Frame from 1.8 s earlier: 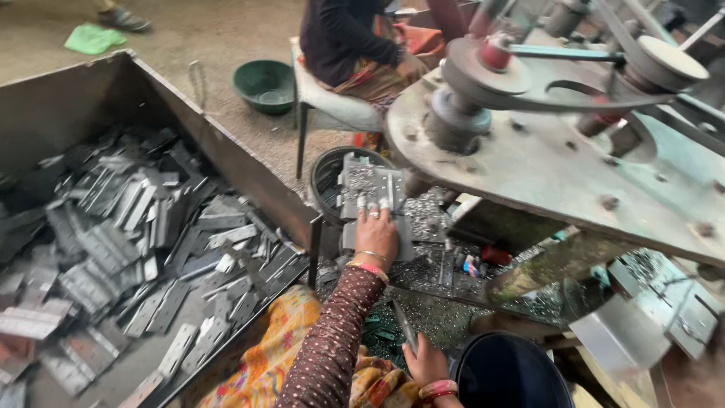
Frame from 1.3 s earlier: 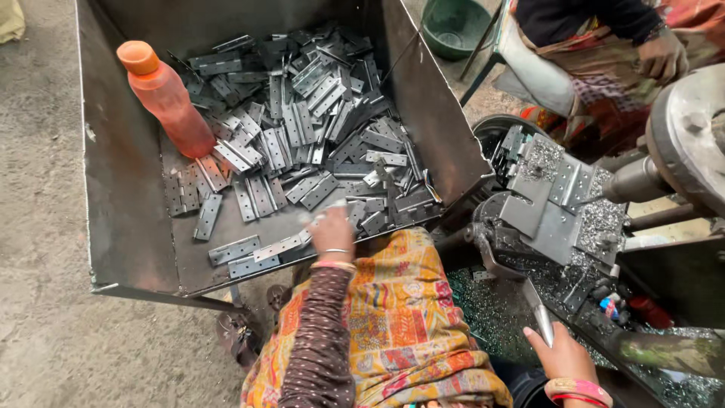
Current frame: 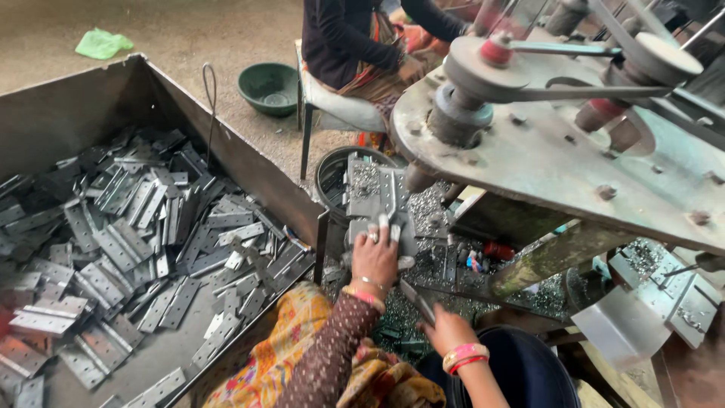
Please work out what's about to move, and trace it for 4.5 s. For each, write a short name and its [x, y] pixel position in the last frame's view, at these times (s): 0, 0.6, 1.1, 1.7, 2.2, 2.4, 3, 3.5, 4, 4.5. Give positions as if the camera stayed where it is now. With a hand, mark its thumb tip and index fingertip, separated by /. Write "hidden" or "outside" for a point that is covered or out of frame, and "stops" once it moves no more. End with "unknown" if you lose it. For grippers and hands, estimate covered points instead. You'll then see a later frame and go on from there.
metal lever handle: [417, 301] [411, 304] [413, 298] [410, 317] [409, 319] [410, 315] [419, 300] [419, 300] [409, 300] [411, 300]
steel hinge: [389, 230] [387, 216] [390, 207] [389, 198] [389, 187] [389, 188] [407, 239] [394, 232] [390, 217] [390, 213]
left hand: [391, 246]/[390, 225] [394, 239]/[389, 227] [398, 224]/[390, 215] [393, 220]/[388, 214] [391, 215]/[389, 210] [392, 218]/[389, 215] [411, 250]/[410, 243] [398, 248]/[374, 228] [398, 237]/[389, 224] [393, 240]/[389, 229]
right hand: [419, 324]/[436, 315] [413, 326]/[427, 322] [416, 326]/[432, 324] [410, 335]/[423, 334] [409, 335]/[422, 333] [406, 336]/[418, 332] [430, 296]/[446, 280] [430, 301]/[444, 287] [418, 318]/[435, 303] [414, 328]/[427, 321]

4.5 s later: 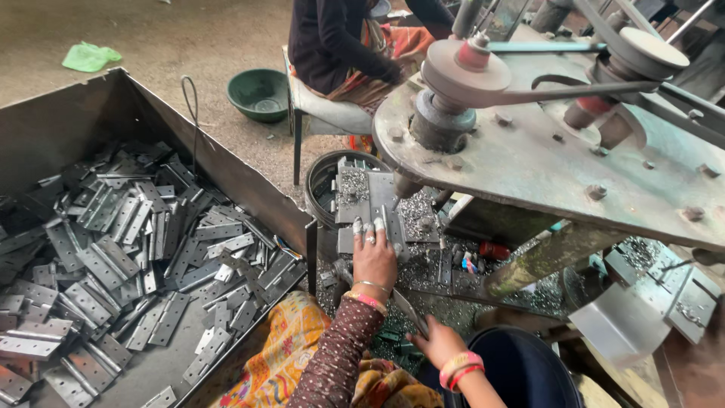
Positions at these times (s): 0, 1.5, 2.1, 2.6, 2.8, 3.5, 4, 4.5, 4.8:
metal lever handle: [409, 312] [408, 319] [424, 312] [426, 309] [429, 318] [411, 321] [407, 332] [406, 333] [415, 318]
steel hinge: [384, 224] [381, 204] [382, 194] stops
steel hinge: hidden hidden outside [130, 395] [140, 385] [382, 249] [385, 231] [382, 220] [383, 212]
left hand: [388, 251]/[384, 240] [384, 238]/[380, 233] [276, 313]/[275, 303] [119, 402]/[126, 388] [136, 389]/[144, 371] [398, 271]/[377, 254] [388, 250]/[382, 237] [390, 243]/[385, 238] [386, 237]/[383, 228]
right hand: [413, 340]/[427, 332] [412, 349]/[428, 343] [427, 336]/[443, 336] [428, 334]/[444, 329] [426, 338]/[442, 332] [411, 347]/[429, 335] [408, 351]/[421, 343] [406, 351]/[418, 350] [418, 342]/[435, 341]

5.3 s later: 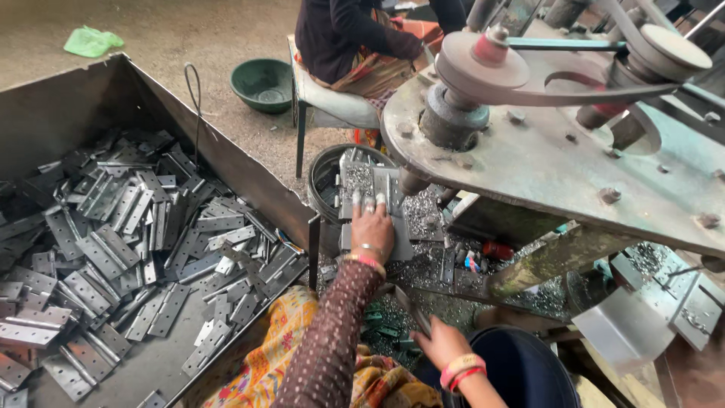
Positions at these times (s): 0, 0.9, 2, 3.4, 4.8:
metal lever handle: [412, 311] [413, 310] [401, 326] [413, 306] hidden
steel hinge: [386, 193] [397, 266] [385, 223] [388, 186] [387, 185]
left hand: [385, 225]/[382, 223] [406, 273]/[404, 269] [386, 243]/[381, 231] [387, 222]/[385, 218] [134, 322]/[112, 303]
right hand: [415, 339]/[431, 338] [424, 308]/[441, 291] [398, 344]/[411, 336] [414, 335]/[429, 331] unknown

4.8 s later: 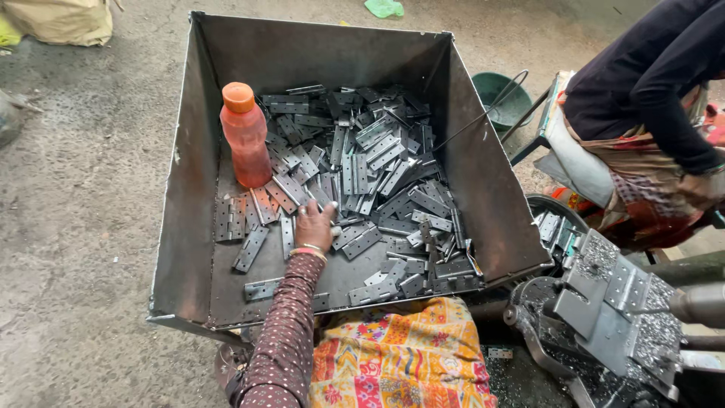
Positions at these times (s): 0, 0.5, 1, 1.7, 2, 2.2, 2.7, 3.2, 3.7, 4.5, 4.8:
metal lever handle: hidden [572, 402] [563, 402] [520, 392] [517, 397] [520, 391] [526, 390] [517, 390] [515, 392] [559, 395] [559, 395]
steel hinge: [319, 198] [393, 233] [579, 311] [579, 292] [576, 294] [584, 283] [588, 268] [588, 272] [590, 269] [598, 303] [562, 294]
left hand: [330, 226]/[329, 205] [400, 247]/[406, 240] [585, 352]/[600, 337] [576, 325]/[573, 310] [579, 321]/[574, 308] [576, 317]/[575, 304] [575, 307]/[572, 298] [581, 306]/[575, 298] [582, 297]/[578, 290] [623, 345]/[624, 337] [576, 311]/[578, 289]

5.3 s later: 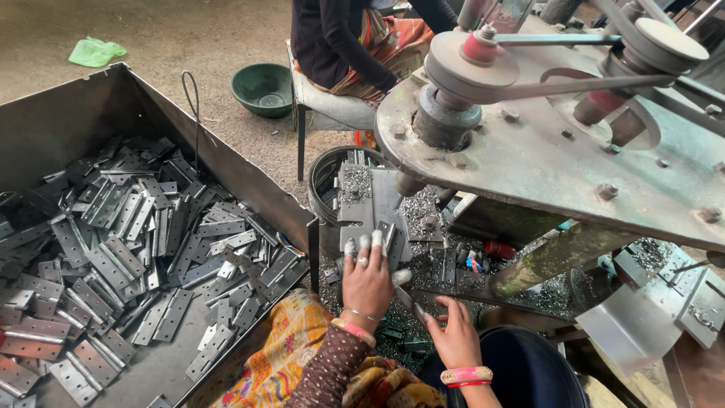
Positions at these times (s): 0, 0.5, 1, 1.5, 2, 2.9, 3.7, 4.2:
metal lever handle: [412, 306] [409, 306] [409, 311] [412, 315] [415, 311] [445, 304] [427, 304] [418, 313]
steel hinge: [386, 240] [384, 223] [382, 219] [380, 209] [380, 191] stops
steel hinge: hidden hidden hidden hidden hidden [113, 351] [108, 364] [273, 266]
left hand: [393, 268]/[376, 242] [391, 242]/[384, 226] [388, 239]/[381, 224] [386, 233]/[381, 221] [388, 229]/[385, 220] [166, 325]/[135, 330] [126, 350]/[117, 361] [270, 281]/[261, 273]
right hand: [427, 315]/[439, 298] [417, 324]/[431, 312] [410, 343]/[426, 334] [413, 341]/[428, 334] [417, 338]/[433, 327] [457, 298]/[468, 286] [443, 308]/[449, 297] [433, 313]/[440, 301]

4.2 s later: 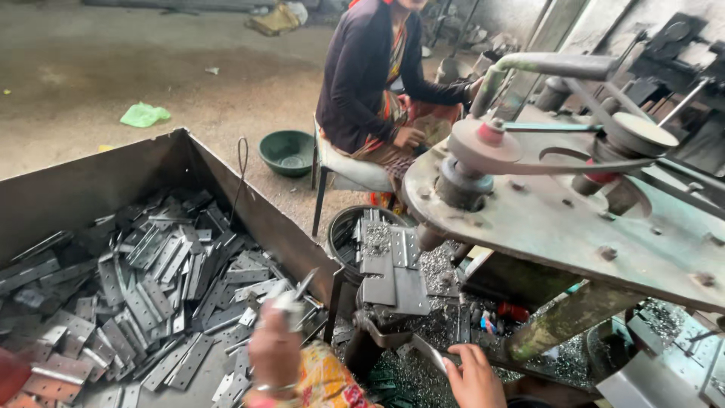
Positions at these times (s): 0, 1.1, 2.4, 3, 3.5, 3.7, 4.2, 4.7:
metal lever handle: [431, 354] [424, 378] [426, 362] [425, 347] [424, 364] [423, 351] [421, 359] [423, 358]
steel hinge: [292, 298] [403, 275] [400, 269] [400, 261] [402, 263] [402, 251] [396, 245] [398, 237]
left hand: [289, 313]/[281, 305] [415, 293]/[403, 276] [405, 289]/[399, 277] [405, 287]/[399, 274] [406, 286]/[400, 273] [407, 273]/[399, 259] [398, 271]/[394, 259] [399, 269]/[393, 259]
right hand: [446, 355]/[452, 343] [418, 375]/[431, 363] [424, 382]/[439, 376] [428, 371]/[444, 365] [423, 384]/[433, 369] [425, 382]/[442, 373] [427, 380]/[439, 366] [425, 376]/[437, 367]

